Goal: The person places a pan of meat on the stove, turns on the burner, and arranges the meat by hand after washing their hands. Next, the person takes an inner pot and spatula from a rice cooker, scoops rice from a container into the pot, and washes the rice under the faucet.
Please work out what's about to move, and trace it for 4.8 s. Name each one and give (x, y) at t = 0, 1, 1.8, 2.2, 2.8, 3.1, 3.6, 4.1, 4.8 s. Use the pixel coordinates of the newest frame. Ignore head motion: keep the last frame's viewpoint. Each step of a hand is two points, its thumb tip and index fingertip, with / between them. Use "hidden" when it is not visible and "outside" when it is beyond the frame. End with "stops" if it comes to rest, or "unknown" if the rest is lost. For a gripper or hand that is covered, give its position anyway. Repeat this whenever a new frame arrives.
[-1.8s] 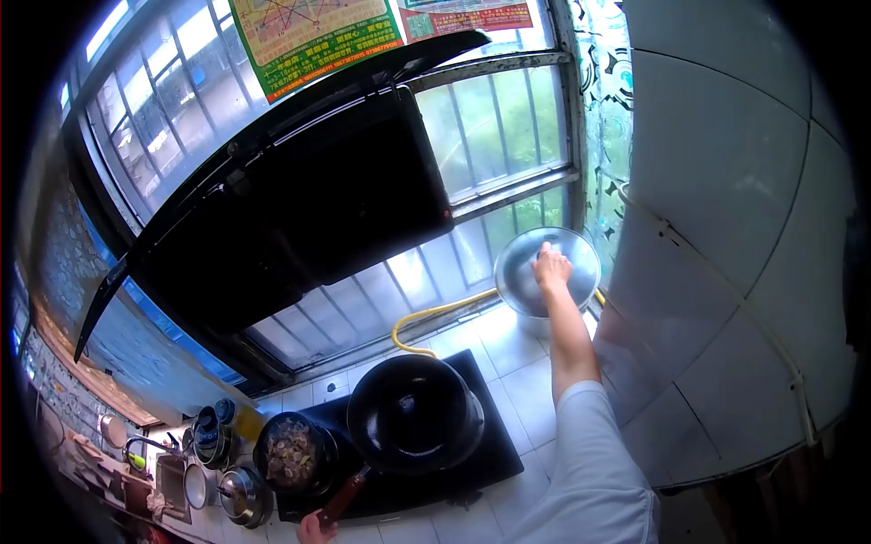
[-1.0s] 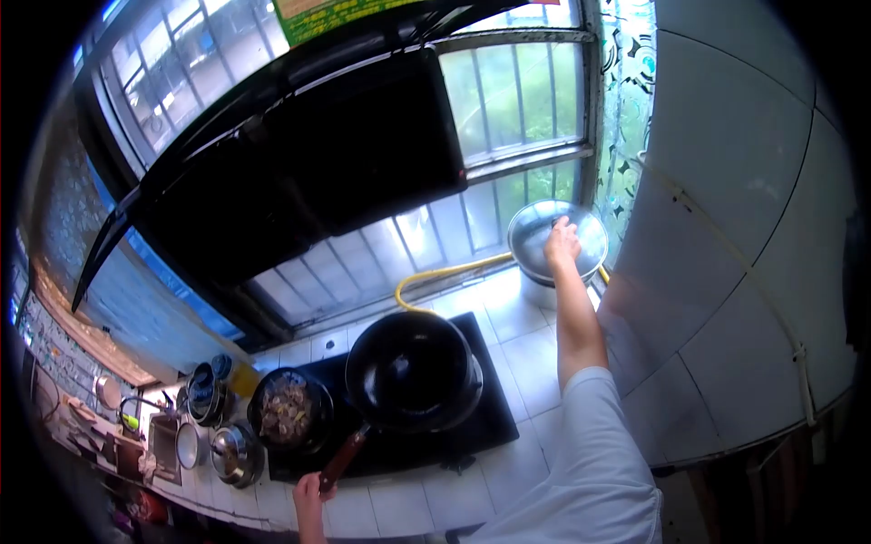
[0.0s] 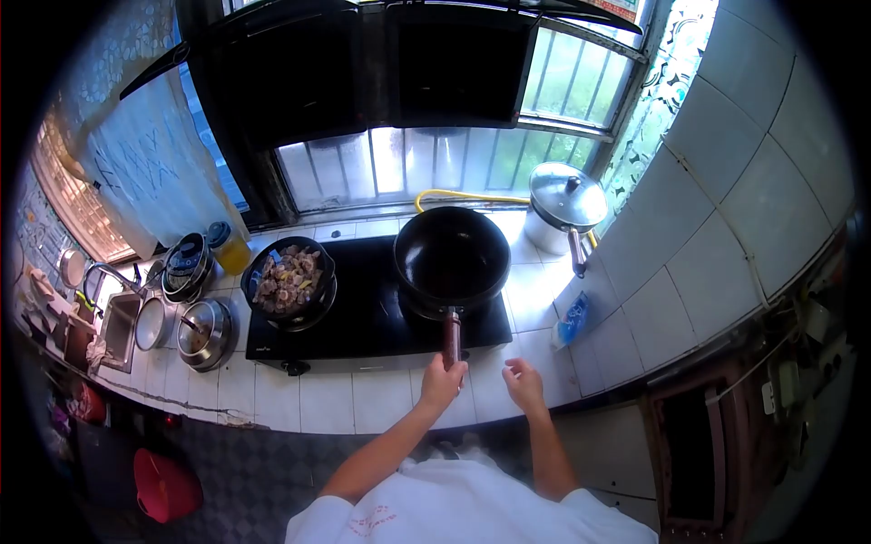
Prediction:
piece of meat: hidden hidden hidden hidden hidden hidden hidden (254, 299) (305, 244)
left hand: (465, 363)/(458, 361) (329, 427)/(331, 422) (236, 398)/(236, 392) (227, 409)/(227, 403) (226, 402)/(225, 396) (226, 409)/(225, 402) stops
right hand: (507, 369)/(510, 363) (428, 395)/(426, 389) (271, 317)/(273, 317) (264, 283)/(267, 277) (264, 282)/(265, 276) (262, 284)/(263, 283) (255, 286)/(257, 285) (255, 297)/(259, 294) (309, 247)/(310, 244)

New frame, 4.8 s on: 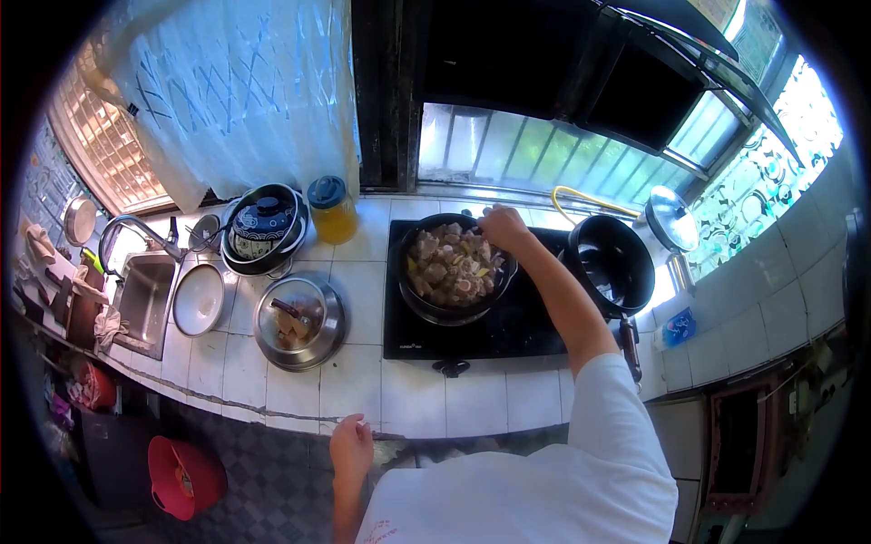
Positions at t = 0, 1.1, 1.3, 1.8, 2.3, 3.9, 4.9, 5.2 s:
piece of meat: (482, 227) (492, 244) (484, 245) (482, 241) (484, 248) hidden hidden hidden
left hand: (366, 428)/(362, 419) (373, 424)/(368, 415) (370, 426)/(366, 417) (368, 425)/(364, 416) (373, 422)/(368, 414) (377, 426)/(372, 416) (399, 417)/(396, 406) (402, 419)/(399, 409)
right hand: (488, 232)/(487, 229) (497, 244)/(504, 236) (486, 241)/(492, 238) (483, 238)/(495, 226) (486, 241)/(490, 236) (482, 245)/(480, 244) (497, 282)/(498, 282) (465, 287)/(478, 282)

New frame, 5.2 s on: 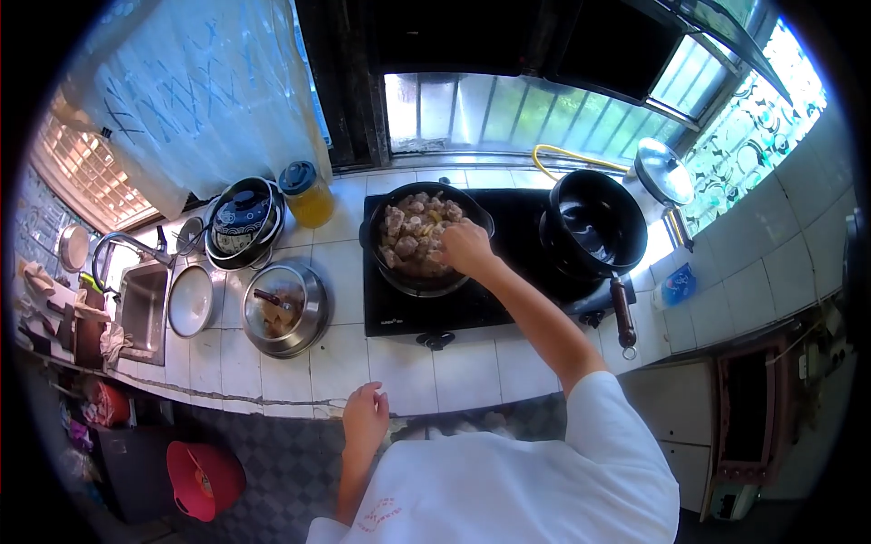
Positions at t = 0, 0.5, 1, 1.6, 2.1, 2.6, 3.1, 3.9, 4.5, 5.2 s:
piece of meat: hidden hidden hidden hidden (385, 248) (453, 211) (435, 211) (448, 217) hidden hidden
left hand: (383, 398)/(380, 387) (378, 406)/(374, 396) (375, 410)/(370, 400) (374, 411)/(369, 401) (369, 411)/(365, 402) (364, 409)/(360, 399) (367, 405)/(363, 395) (363, 407)/(358, 397) stops
right hand: (438, 256)/(451, 249) (430, 256)/(436, 249) (431, 261)/(426, 250) (404, 256)/(403, 251) (393, 258)/(391, 257) (453, 206)/(459, 203) (440, 211)/(443, 211) (452, 209)/(454, 209) (435, 260)/(441, 247) (408, 253)/(408, 245)

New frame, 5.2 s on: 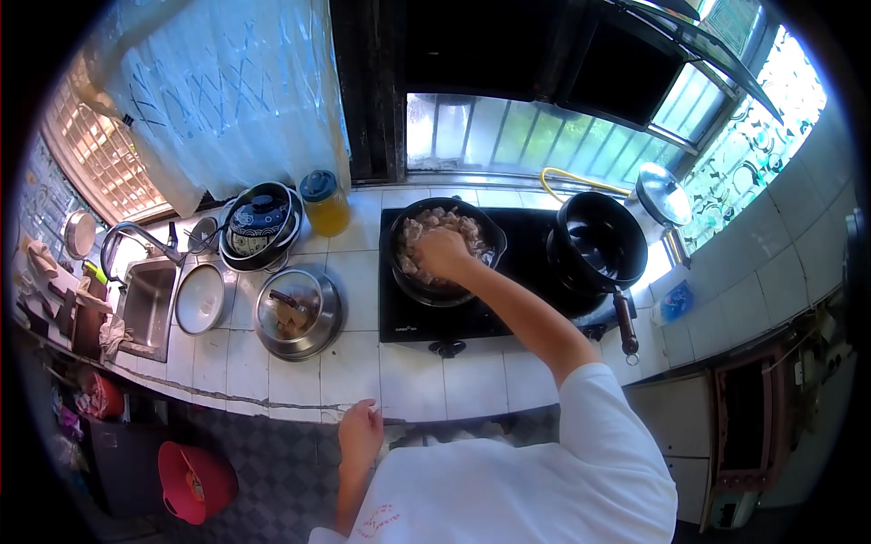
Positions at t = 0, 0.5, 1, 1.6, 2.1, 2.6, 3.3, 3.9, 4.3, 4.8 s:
left hand: (377, 414)/(373, 404) (372, 417)/(367, 409) (379, 412)/(374, 403) (375, 415)/(370, 405) (371, 417)/(366, 407) (373, 415)/(368, 406) (373, 417)/(369, 408) (400, 430)/(396, 420) (443, 474)/(436, 466) (430, 535)/(423, 529)
right hand: (427, 262)/(427, 255) (421, 251)/(419, 249) (425, 258)/(428, 257) (421, 250)/(420, 245) (480, 211)/(480, 211) (467, 226)/(468, 225) (484, 245)/(489, 247) (579, 375)/(585, 385) (603, 430)/(608, 435) (589, 457)/(597, 458)

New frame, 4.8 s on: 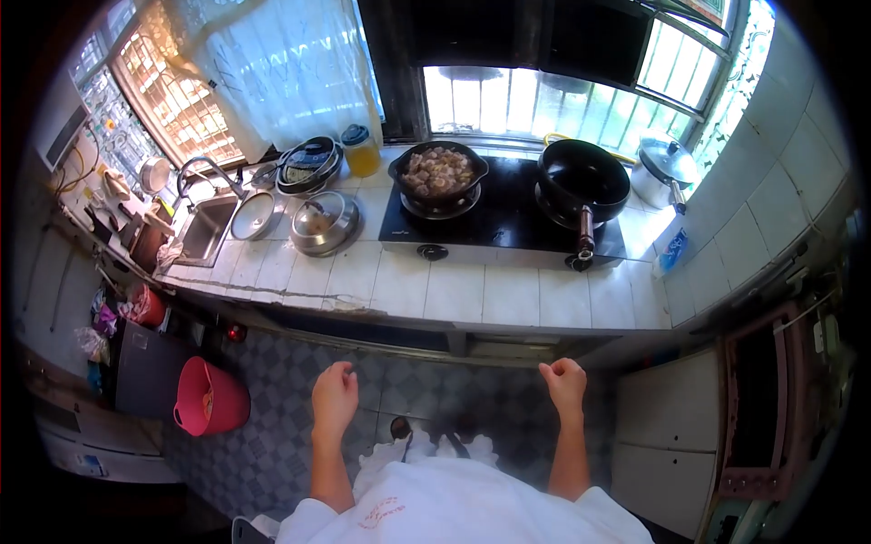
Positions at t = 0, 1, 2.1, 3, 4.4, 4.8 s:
left hand: (352, 376)/(348, 369) (224, 482)/(221, 477) (153, 427)/(152, 427) (133, 440)/(132, 441) (143, 415)/(146, 406) (190, 438)/(195, 429)
right hand: (545, 367)/(554, 372) (357, 453)/(364, 448) (181, 340)/(185, 334) (144, 368)/(150, 363) (201, 498)/(211, 504) outside

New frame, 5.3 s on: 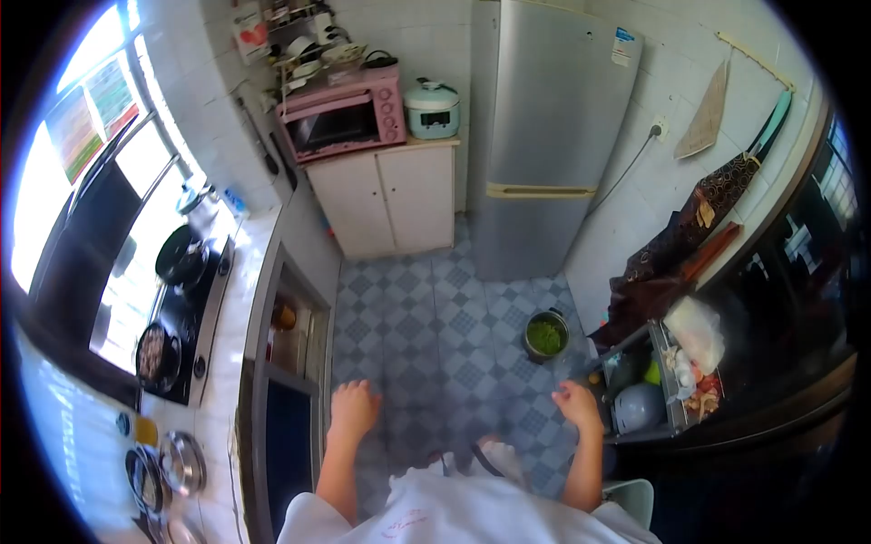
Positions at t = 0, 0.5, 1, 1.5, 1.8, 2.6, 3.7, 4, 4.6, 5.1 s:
dark rice spatula: (435, 84) (435, 84) (435, 84) (435, 84) (432, 83) (403, 55) (396, 55) (397, 55) (398, 56) (414, 62)
mint green rice cooker lid: (431, 97) (431, 97) (431, 97) (431, 97) (431, 97) (431, 97) (426, 48) (424, 64) stops
black rice cooker inner pot: hidden hidden hidden hidden hidden hidden (413, 64) (413, 64) (416, 67) (424, 48)
left hand: (377, 399)/(366, 390) (415, 273)/(407, 269) (390, 188)/(387, 186) (384, 143)/(385, 143) (382, 130)/(383, 131) (402, 49)/(402, 57) (395, 48)/(396, 55) (395, 49)/(395, 56) (397, 50)/(397, 57) (410, 54)/(405, 58)
right hand: (552, 399)/(562, 387) (592, 284)/(600, 286) (499, 197)/(507, 197) (451, 96)/(454, 92) (444, 84)/(445, 80) (421, 64)/(423, 63) (421, 59)/(423, 51) (420, 78)/(419, 70) (435, 86)/(438, 80) (451, 73)/(454, 69)

